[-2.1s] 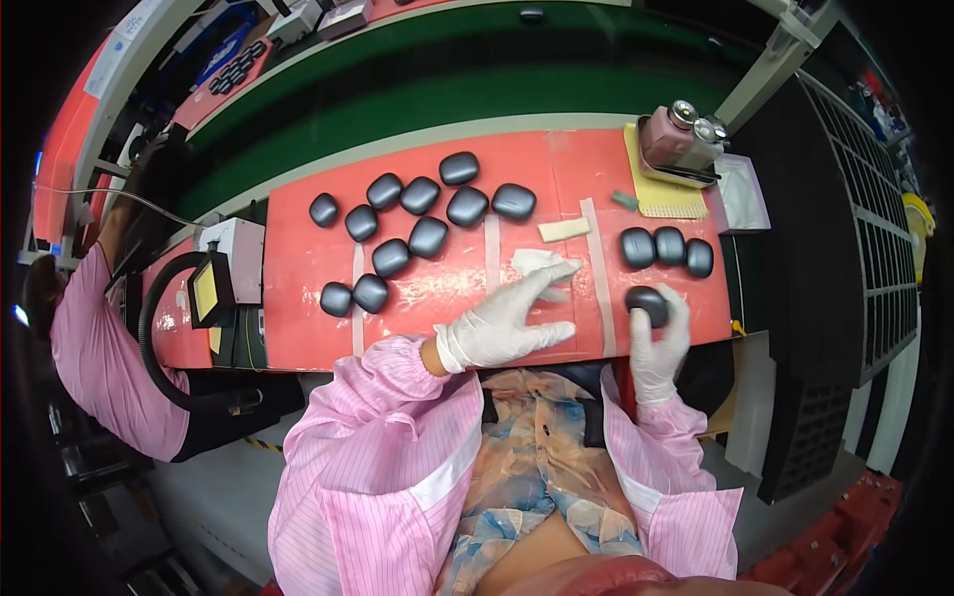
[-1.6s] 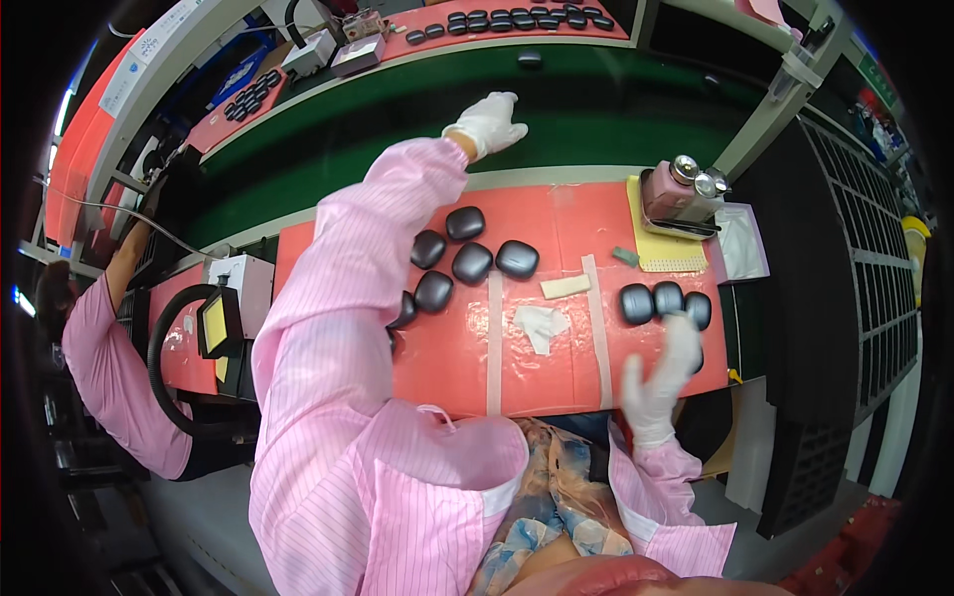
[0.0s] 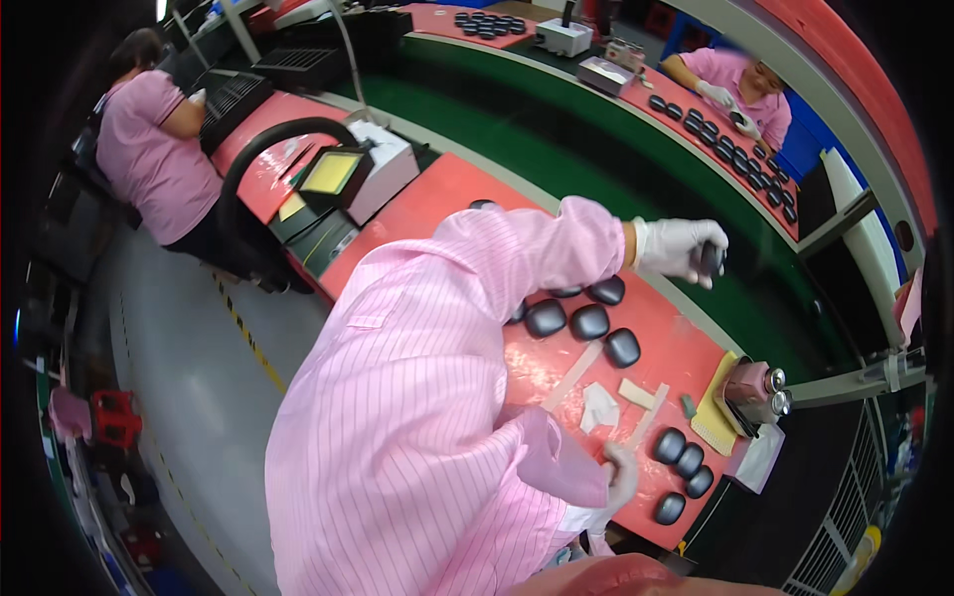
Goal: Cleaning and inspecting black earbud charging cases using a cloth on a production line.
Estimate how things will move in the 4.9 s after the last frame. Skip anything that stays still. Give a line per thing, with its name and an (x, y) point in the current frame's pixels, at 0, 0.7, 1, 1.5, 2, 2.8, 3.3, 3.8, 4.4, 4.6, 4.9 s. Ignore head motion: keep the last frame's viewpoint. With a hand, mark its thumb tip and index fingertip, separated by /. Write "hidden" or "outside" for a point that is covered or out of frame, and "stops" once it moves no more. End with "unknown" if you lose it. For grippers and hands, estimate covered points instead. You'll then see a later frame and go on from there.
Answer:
dark gray earbud case: (711, 259) (591, 404) (609, 391) (570, 404) (565, 451) (419, 382) (279, 286) (324, 362) (491, 383) (497, 385) (511, 400)
white cleaning cloth: (599, 407) (599, 407) (599, 407) (599, 407) (599, 407) (612, 383) (605, 411) (607, 439) (605, 451) (600, 446) (592, 433)
left hand: (718, 253)/(718, 262) (581, 432)/(599, 399) (580, 397)/(591, 373) (557, 435)/(572, 399) (552, 473)/(567, 436) (411, 370)/(462, 387) (269, 272)/(284, 270) (312, 333)/(352, 357) (494, 353)/(534, 377) (500, 353)/(536, 379) (518, 375)/(550, 395)
right hand: (604, 463)/(613, 449) (604, 416)/(616, 387) (583, 412)/(612, 376) (601, 408)/(592, 384) (618, 440)/(614, 417) (601, 389)/(610, 385) (616, 421)/(621, 411) (634, 424)/(643, 413) (626, 460)/(633, 454) (605, 453)/(607, 448) (604, 440)/(605, 431)

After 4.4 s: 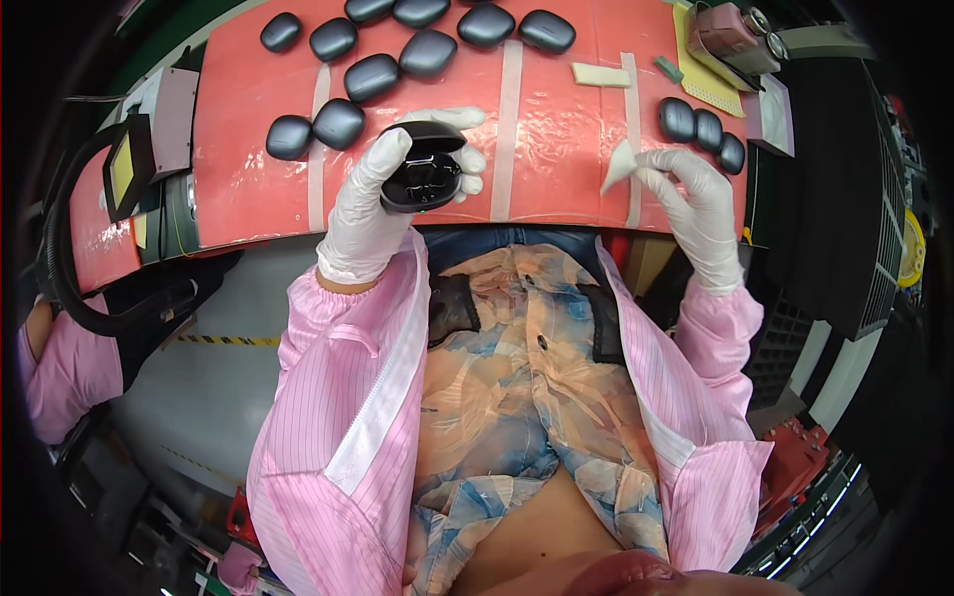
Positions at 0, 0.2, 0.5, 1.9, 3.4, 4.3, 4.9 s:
dark gray earbud case: (422, 167) (431, 164) (462, 169) (463, 115) (514, 122) (501, 144) (516, 135)
white cleaning cloth: (619, 164) (609, 161) (590, 149) (771, 38) (543, 141) (541, 130) (522, 146)
left hand: (391, 128)/(470, 121) (400, 124)/(475, 123) (445, 132)/(508, 131) (412, 64)/(498, 65) (519, 122)/(528, 75) (449, 70)/(549, 95) (491, 105)/(532, 71)
right hand: (650, 163)/(654, 153) (621, 166)/(620, 159) (610, 150)/(605, 138) (773, 45)/(770, 35) (557, 147)/(543, 134) (578, 146)/(549, 123) (557, 159)/(535, 131)

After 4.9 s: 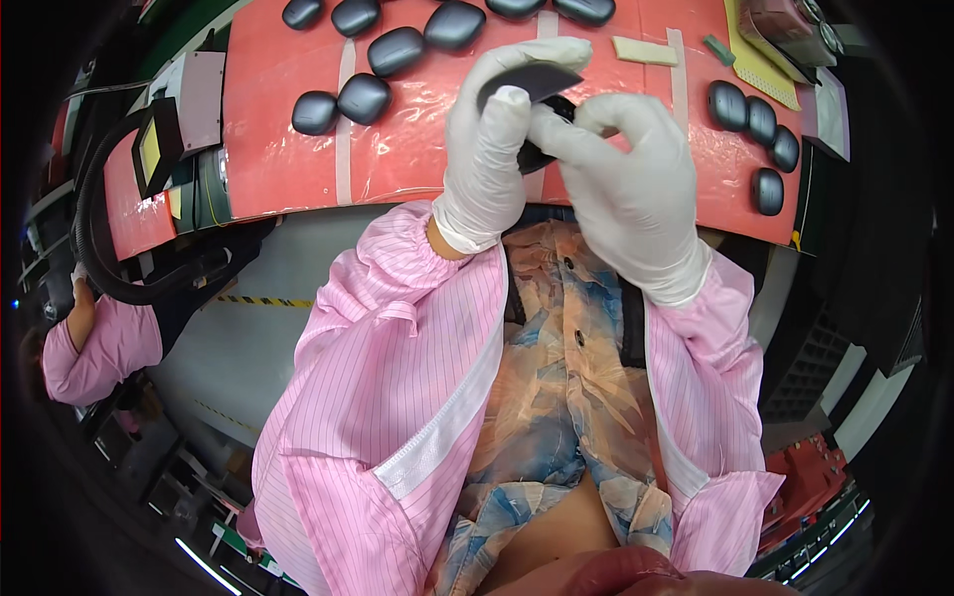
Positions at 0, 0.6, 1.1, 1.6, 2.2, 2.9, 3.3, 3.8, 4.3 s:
dark gray earbud case: (534, 113) (525, 113) (529, 104) (531, 114) (522, 88) (515, 81) (502, 81) (531, 98) (536, 130)
white cleaning cloth: (543, 125) (544, 171) (638, 124) (598, 110) (565, 141) (533, 104) (540, 103) (582, 130) (672, 86)
left hand: (497, 83)/(553, 44) (465, 87)/(553, 49) (522, 133)/(556, 37) (442, 80)/(560, 46) (516, 179)/(499, 32) (451, 120)/(520, 31) (426, 47)/(524, 45) (466, 63)/(538, 38) (483, 60)/(585, 102)
right hand: (583, 139)/(556, 108) (581, 162)/(557, 142) (623, 130)/(604, 113) (618, 127)/(603, 104) (546, 152)/(542, 136) (554, 127)/(540, 105) (563, 138)/(534, 104) (596, 115)/(555, 91) (658, 109)/(650, 81)

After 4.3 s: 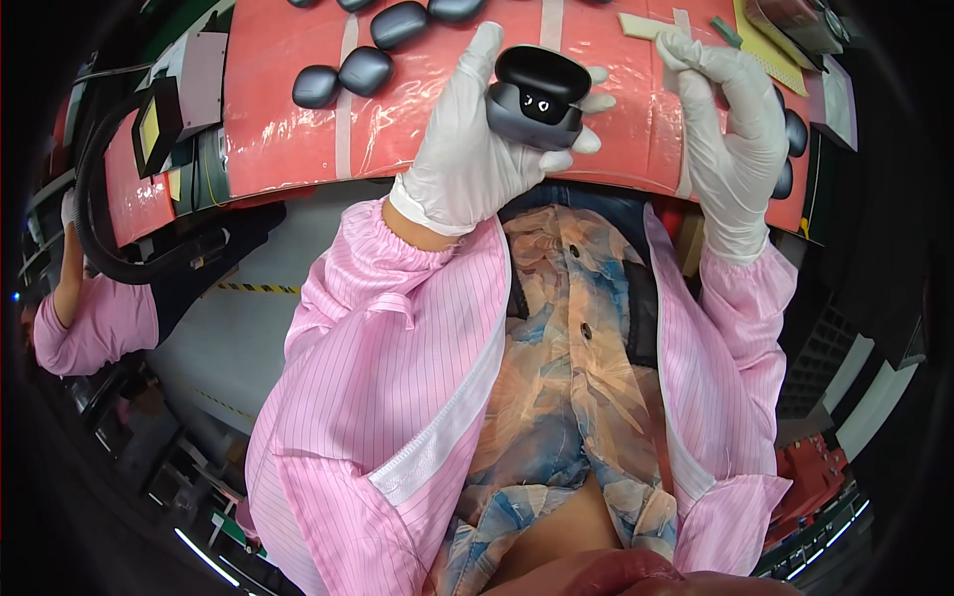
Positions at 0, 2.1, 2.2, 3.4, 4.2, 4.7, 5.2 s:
dark gray earbud case: (537, 98) (534, 120) (536, 122) (525, 80) (539, 97) (557, 101) (715, 154)
white cleaning cloth: (675, 52) (633, 131) (635, 134) (588, 47) (601, 54) stops
left hand: (483, 28)/(588, 71) (480, 79)/(611, 82) (483, 79)/(612, 82) (499, 54)/(562, 58) (495, 55)/(559, 59) (576, 140)/(547, 10) (604, 136)/(599, 58)
right hand: (662, 75)/(653, 46) (623, 126)/(624, 110) (626, 124)/(623, 108) (582, 91)/(549, 49) (564, 119)/(542, 57) (616, 114)/(634, 56) (704, 155)/(726, 125)

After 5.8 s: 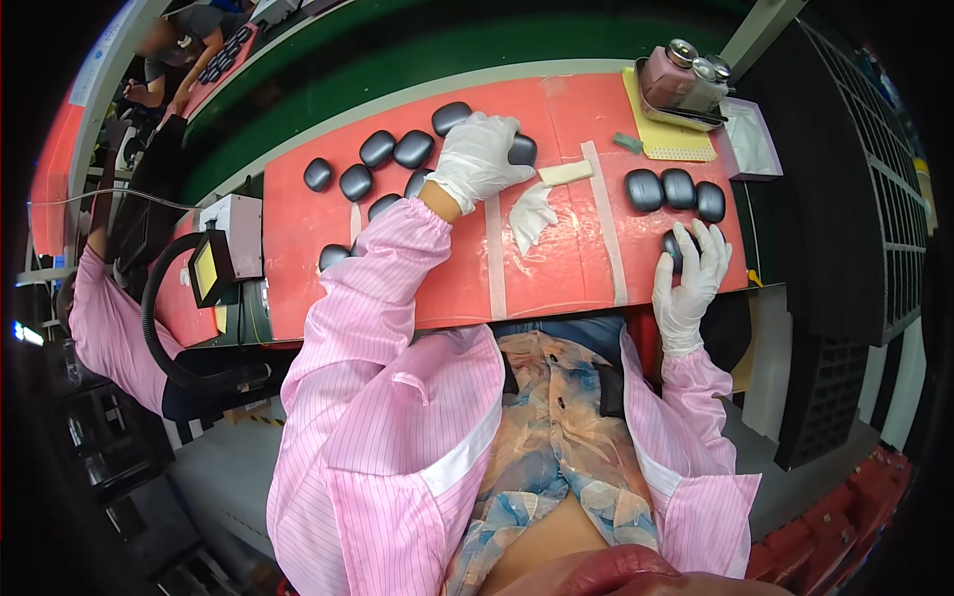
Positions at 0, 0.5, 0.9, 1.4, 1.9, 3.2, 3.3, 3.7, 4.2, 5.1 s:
dark gray earbud case: (516, 149) (537, 239) (530, 272) (545, 282) (357, 362) (399, 292) (406, 286) (423, 281) (427, 281) (435, 272)
white cleaning cloth: (531, 216) (531, 216) (531, 216) (531, 216) (523, 226) (416, 276) (431, 260) (430, 283) (449, 263) (518, 241)
left hand: (523, 164)/(514, 122) (544, 276)/(531, 235) (537, 305)/(523, 267) (537, 321)/(528, 276) (329, 358)/(378, 336) (350, 266)/(408, 250) (355, 258)/(421, 242) (370, 255)/(441, 237) (380, 252)/(452, 239) (390, 244)/(467, 235)
right hand: (669, 252)/(675, 224) (556, 230)/(550, 211) (542, 259)/(538, 235) (571, 239)/(543, 233) (534, 232)/(521, 220) (443, 273)/(411, 272) (457, 263)/(426, 260) (467, 280)/(434, 276) (477, 272)/(445, 260) (536, 253)/(528, 231)

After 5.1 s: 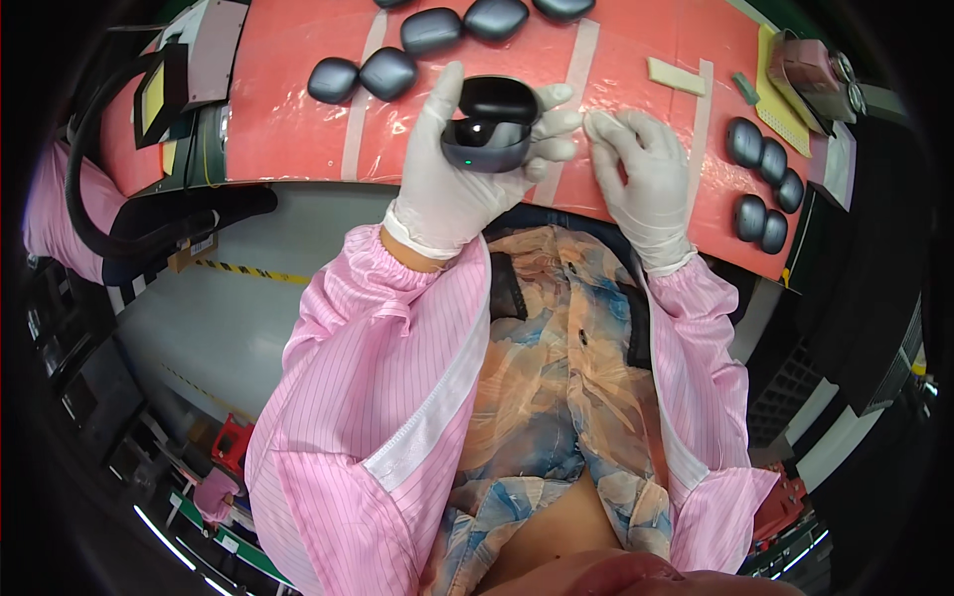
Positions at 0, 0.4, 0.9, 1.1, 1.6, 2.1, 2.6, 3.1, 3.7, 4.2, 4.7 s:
dark gray earbud case: (489, 125) (499, 140) (494, 145) (504, 144) (493, 142) (484, 138) (486, 123) (496, 120) (472, 129) (474, 124) (481, 104)
white cleaning cloth: (596, 125) (541, 131) (590, 165) (546, 148) (556, 132) (553, 152) (486, 162) (504, 141) (525, 156) (548, 152) (520, 157)
left hand: (436, 69)/(555, 94) (450, 79)/(544, 99) (471, 155)/(523, 78) (488, 147)/(527, 80) (433, 141)/(524, 73) (403, 131)/(525, 75) (434, 137)/(510, 69) (417, 82)/(496, 64) (349, 125)/(483, 50) (381, 101)/(502, 56) (428, 107)/(490, 31)
right hand: (612, 147)/(615, 120) (572, 148)/(549, 127) (583, 169)/(560, 157) (561, 156)/(550, 138) (564, 152)/(554, 126) (562, 185)/(542, 153) (503, 180)/(496, 161) (528, 166)/(510, 142) (542, 166)/(511, 147) (558, 177)/(538, 157) (533, 163)/(512, 154)

